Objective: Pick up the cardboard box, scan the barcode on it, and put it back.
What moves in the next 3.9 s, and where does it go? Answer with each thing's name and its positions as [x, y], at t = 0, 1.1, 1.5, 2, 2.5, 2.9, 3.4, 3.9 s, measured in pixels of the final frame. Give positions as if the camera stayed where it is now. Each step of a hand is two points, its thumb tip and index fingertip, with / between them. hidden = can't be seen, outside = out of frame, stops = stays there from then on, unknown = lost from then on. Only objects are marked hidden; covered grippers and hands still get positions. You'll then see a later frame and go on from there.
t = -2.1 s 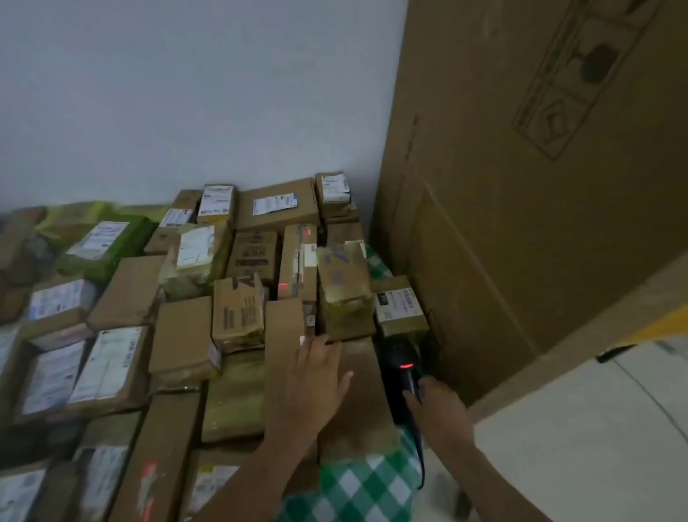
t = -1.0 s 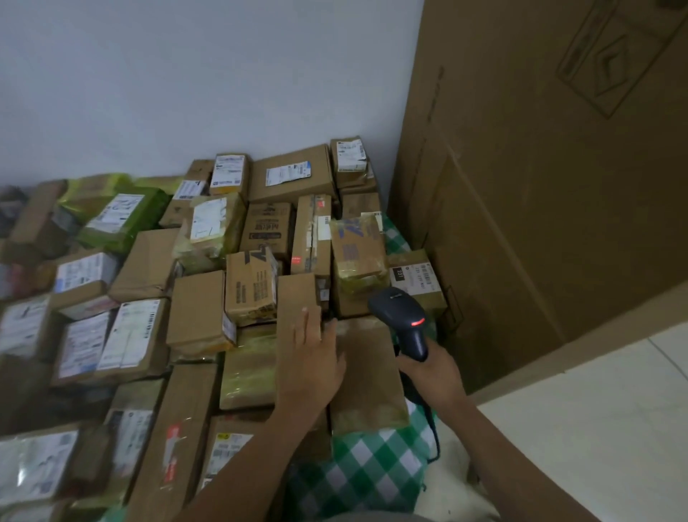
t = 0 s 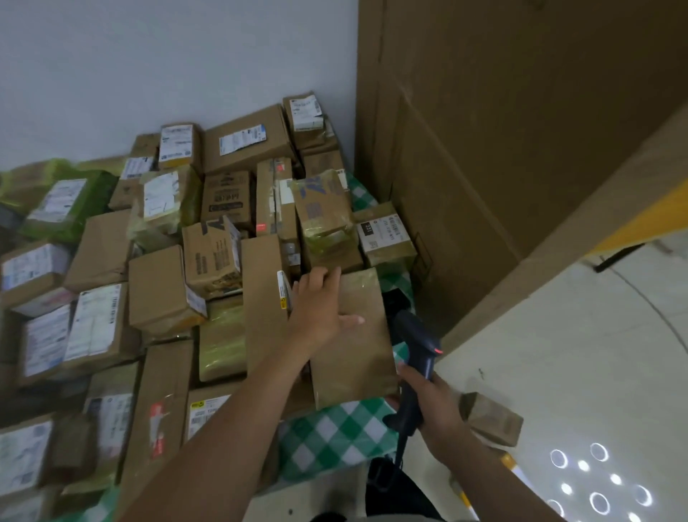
black barcode scanner: [419, 358] [336, 388] [323, 387] [228, 444] [211, 477] [221, 486] [413, 381] [457, 327]
wide brown cardboard box: [350, 338] [204, 415] [190, 389] [55, 422] [49, 439] [59, 444] [258, 373] [355, 354]
left hand: [363, 313]/[335, 263] [92, 435]/[127, 412] [133, 440]/[88, 386] outside outside outside [187, 411]/[126, 332] [365, 413]/[321, 324]
right hand: [396, 367]/[398, 371] [304, 400]/[311, 393] [294, 404]/[306, 408] [234, 481]/[232, 448] [226, 504]/[211, 477] [234, 516]/[223, 495] [387, 396]/[394, 408] [435, 336]/[430, 325]

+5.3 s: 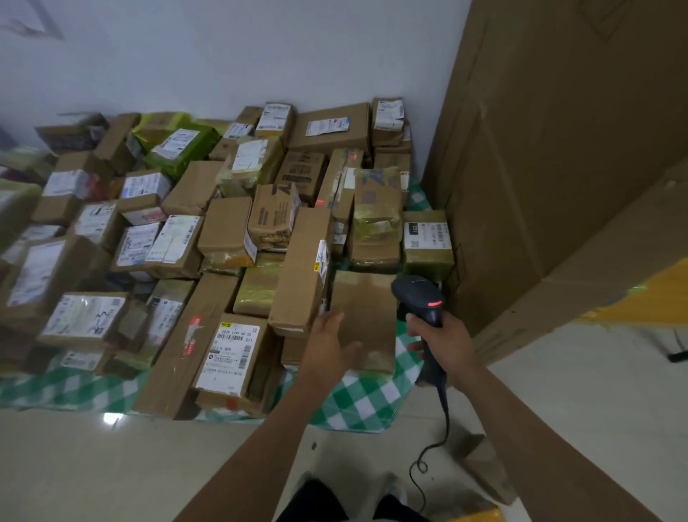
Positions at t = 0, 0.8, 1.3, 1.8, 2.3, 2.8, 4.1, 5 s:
black barcode scanner: [423, 306] [430, 198] [403, 197] [436, 185] [425, 174] [396, 193] [413, 185] [435, 199]
yellow-taped box with blue print: [378, 201] [378, 197] [362, 188] [369, 178] [367, 191] [300, 190] [317, 156] [298, 168]
left hand: [359, 341]/[339, 309] [369, 212]/[362, 188] [379, 207]/[349, 188] [332, 181]/[335, 182] [367, 198]/[337, 174] [289, 193]/[262, 174] [322, 190]/[279, 140] [365, 212]/[359, 187]
right hand: [406, 316]/[411, 318] [409, 200]/[414, 205] [383, 198]/[379, 206] [414, 184]/[414, 186] [401, 184]/[407, 175] [391, 216]/[396, 211] [400, 203]/[407, 207] [416, 210]/[421, 222]

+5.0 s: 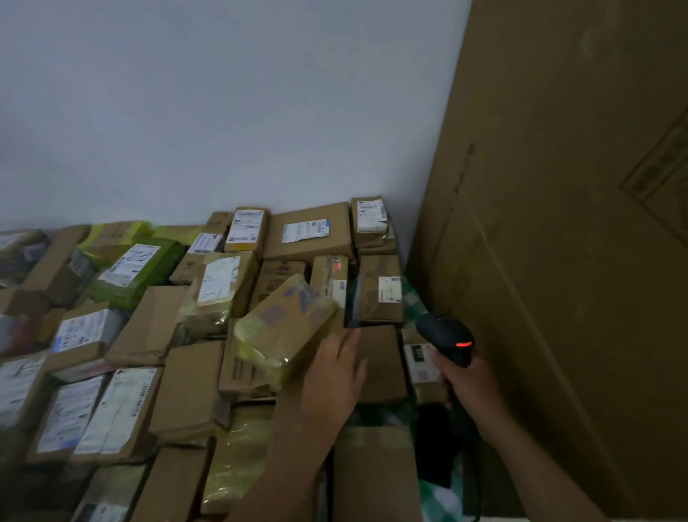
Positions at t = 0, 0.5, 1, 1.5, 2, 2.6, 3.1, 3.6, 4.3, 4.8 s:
black barcode scanner: [449, 342] [462, 369] [460, 362] [460, 358] [440, 374] [435, 385] [424, 416] [430, 418] [466, 380] [442, 358]
small brown taped box: [380, 364] [377, 353] [377, 340] [392, 350] [361, 357] [324, 358] [325, 392] [334, 396] [403, 374] [393, 350]
left hand: [366, 361]/[356, 327] [414, 381]/[360, 348] [411, 381]/[351, 329] [388, 379]/[370, 334] [362, 391]/[325, 356] [302, 365]/[264, 337] [306, 381]/[274, 345] [316, 385]/[281, 346] [380, 357]/[366, 340] [416, 377]/[379, 335]
right hand: [428, 355]/[438, 375] [444, 382]/[449, 396] [440, 372]/[444, 391] [441, 364]/[428, 352] [420, 392]/[405, 390] [423, 414]/[438, 430] [418, 449]/[426, 442] [424, 450]/[435, 450] [454, 379]/[432, 364] [425, 366]/[417, 358]

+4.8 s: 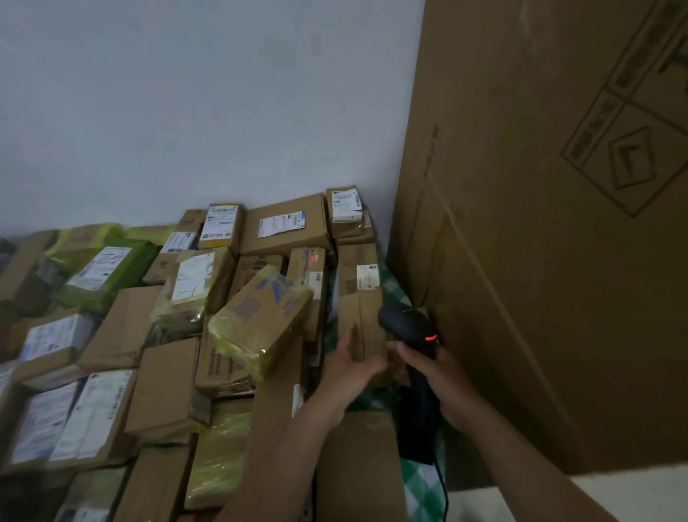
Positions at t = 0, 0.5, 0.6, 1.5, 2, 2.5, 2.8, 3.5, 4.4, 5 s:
black barcode scanner: [414, 338] [418, 337] [420, 339] [413, 339] [388, 318] [429, 327] [454, 349] [448, 368] [462, 338] [445, 328]
yellow-taped box with blue print: [260, 317] [260, 317] [260, 317] [260, 317] [276, 301] [312, 298] [347, 337] [334, 349] stops
small brown taped box: [364, 333] [373, 330] [375, 331] [354, 365] [366, 376] stops
small yellow-taped box with 231 label: [408, 341] [408, 341] [408, 341] [408, 341] [408, 341] [408, 341] [408, 341] [410, 344] [408, 304] [345, 287]
left hand: [389, 357]/[354, 321] [357, 344]/[355, 334] [365, 350]/[358, 332] [366, 380]/[335, 353] [302, 314]/[268, 285] [341, 334]/[298, 296] [378, 370]/[337, 333] [403, 335]/[404, 306] [395, 290]/[391, 268] [342, 298]/[310, 265]
right hand: [396, 346]/[391, 340] [402, 334]/[394, 335] [402, 337]/[396, 336] [398, 357]/[400, 355] [373, 336]/[378, 343] [411, 343]/[415, 356] [433, 363]/[438, 378] [424, 376]/[427, 383] [434, 343]/[442, 343] [421, 340]/[427, 362]

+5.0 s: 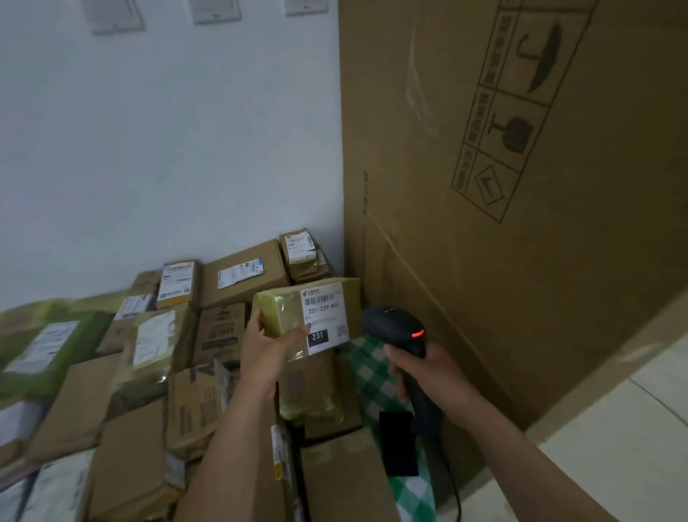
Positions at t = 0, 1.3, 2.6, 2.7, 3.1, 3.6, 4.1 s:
black barcode scanner: [400, 335] [430, 354] [366, 299] [360, 294] [356, 304] [350, 291] [334, 295]
small yellow-taped box with 231 label: [310, 317] [368, 338] [385, 389] stops
flat brown box with small sticker: [321, 302] [321, 302] [316, 295] [317, 294] [320, 291] [302, 258] [270, 262]
left hand: [309, 327]/[275, 303] [375, 348]/[360, 298] [310, 308]/[310, 306] [308, 316]/[308, 314] [320, 325]/[318, 315] [286, 291]/[286, 281] [252, 282]/[248, 269]
right hand: [383, 349]/[391, 368] [414, 373]/[428, 394] [355, 311]/[358, 320] [347, 305]/[348, 311] [343, 302]/[341, 315] [337, 300]/[344, 312] [327, 312]/[337, 312]

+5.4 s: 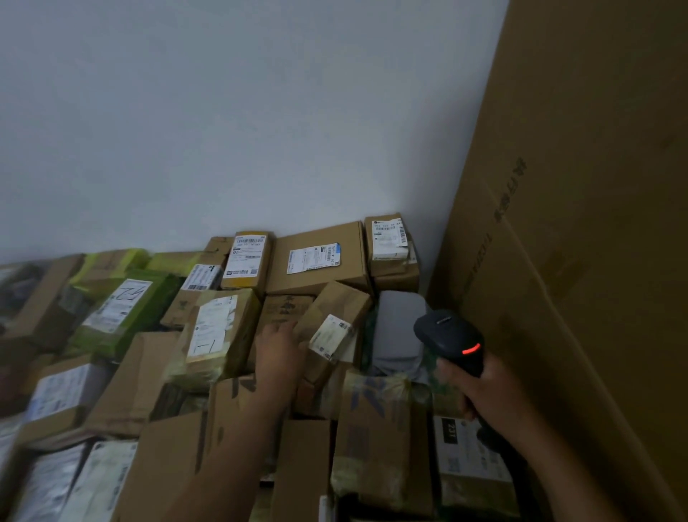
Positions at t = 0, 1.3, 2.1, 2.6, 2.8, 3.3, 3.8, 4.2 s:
black barcode scanner: [453, 343] [459, 329] [453, 308] [441, 314] [440, 313] [442, 307] [477, 310] [481, 333]
white plastic mailer parcel: [398, 332] [411, 293] [377, 294] [338, 290] [341, 290] [394, 285] [431, 293] [418, 319]
left hand: [303, 338]/[294, 321] [400, 307]/[386, 297] [366, 330]/[343, 311] [338, 321]/[307, 308] [340, 322]/[311, 307] [387, 322]/[363, 307] [419, 325]/[402, 289] [422, 351]/[388, 306]
right hand: [436, 364]/[450, 379] [442, 338]/[437, 335] [433, 321]/[428, 325] [423, 326]/[430, 349] [430, 328]/[429, 348] [423, 320]/[418, 318] [457, 312]/[445, 314] [459, 335]/[464, 359]

